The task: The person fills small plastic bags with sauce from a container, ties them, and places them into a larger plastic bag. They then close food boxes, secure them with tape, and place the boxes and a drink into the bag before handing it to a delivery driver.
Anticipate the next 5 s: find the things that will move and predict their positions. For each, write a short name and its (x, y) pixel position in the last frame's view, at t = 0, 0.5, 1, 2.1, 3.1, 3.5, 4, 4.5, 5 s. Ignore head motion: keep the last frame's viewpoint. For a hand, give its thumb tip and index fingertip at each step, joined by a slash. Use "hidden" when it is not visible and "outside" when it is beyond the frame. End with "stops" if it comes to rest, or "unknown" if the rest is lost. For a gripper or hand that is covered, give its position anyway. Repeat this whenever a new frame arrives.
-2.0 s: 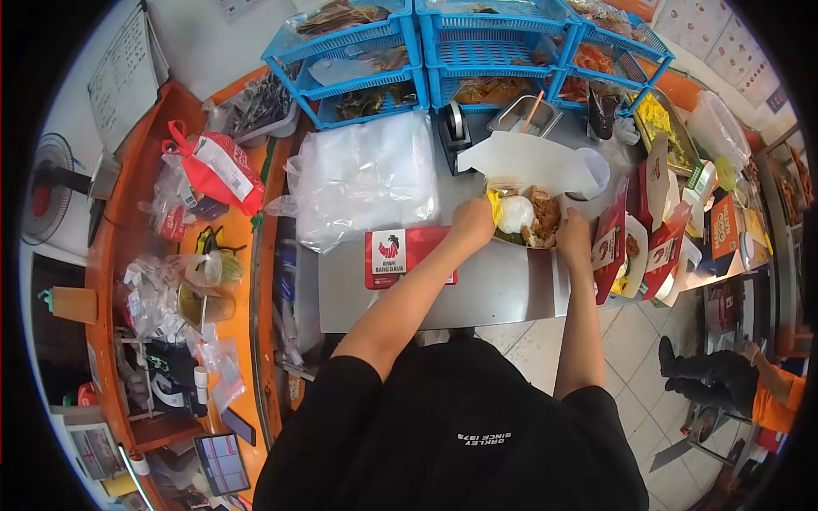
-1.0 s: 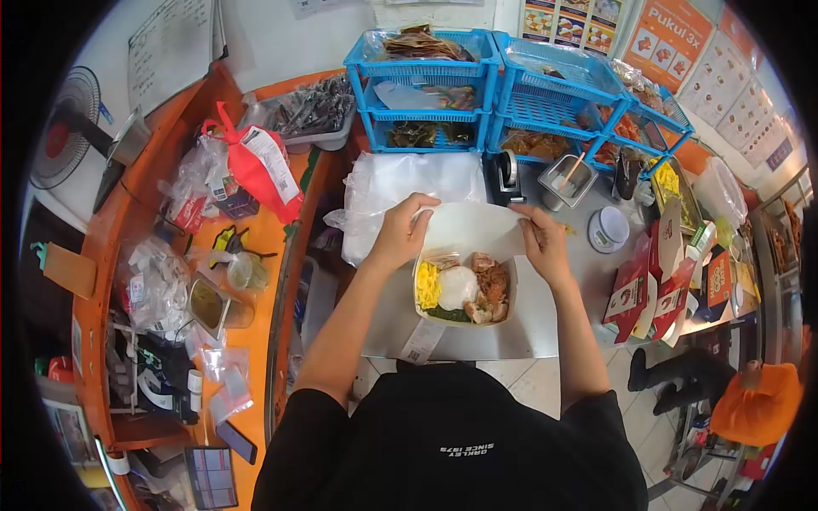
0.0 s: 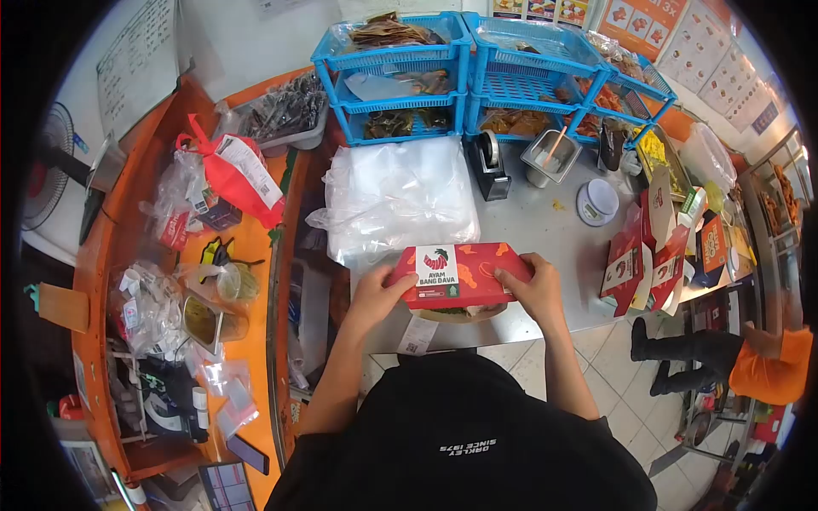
red food box with rice and chicken: (458, 281) (455, 278) (457, 274) (456, 273) (488, 284) (492, 279) (492, 279) (492, 279) hidden
red food box with rice and chicken: (628, 267) (628, 267) (628, 267) (628, 267) (628, 267) (620, 262) (595, 246) (568, 269) (462, 265)
left hand: (412, 271)/(402, 274) (431, 319)/(430, 295) (462, 305)/(455, 304) (460, 304)/(459, 299) (537, 314)/(549, 264) (622, 268)/(611, 263) (586, 238)/(583, 219) (550, 260)/(555, 244) (398, 283)/(414, 253)
right hand: (498, 268)/(520, 257) (500, 304)/(497, 274) (509, 176)/(508, 181) (496, 313)/(534, 279) (663, 309)/(665, 310) (617, 310)/(611, 302) (633, 264)/(639, 264) (615, 291)/(614, 285) (550, 271)/(541, 260)

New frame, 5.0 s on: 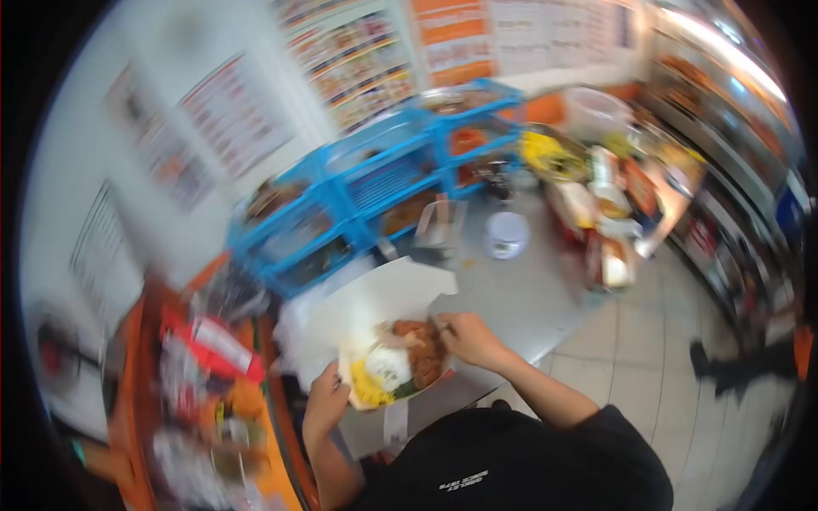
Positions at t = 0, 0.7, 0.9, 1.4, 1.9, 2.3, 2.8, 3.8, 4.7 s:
left hand: (344, 383)/(348, 359) (343, 380)/(339, 370) (305, 329)/(296, 316) (322, 325)/(322, 325) (350, 377)/(330, 371) (356, 376)/(346, 375) (363, 389)/(357, 368) (397, 383)/(394, 379) (398, 381)/(392, 381)
right hand: (445, 327)/(438, 322) (427, 310)/(428, 304) (375, 267)/(376, 258) (383, 283)/(379, 284) (415, 336)/(419, 318) (418, 341)/(435, 314) (425, 359)/(407, 336) (444, 303)/(437, 302) (438, 279)/(439, 279)

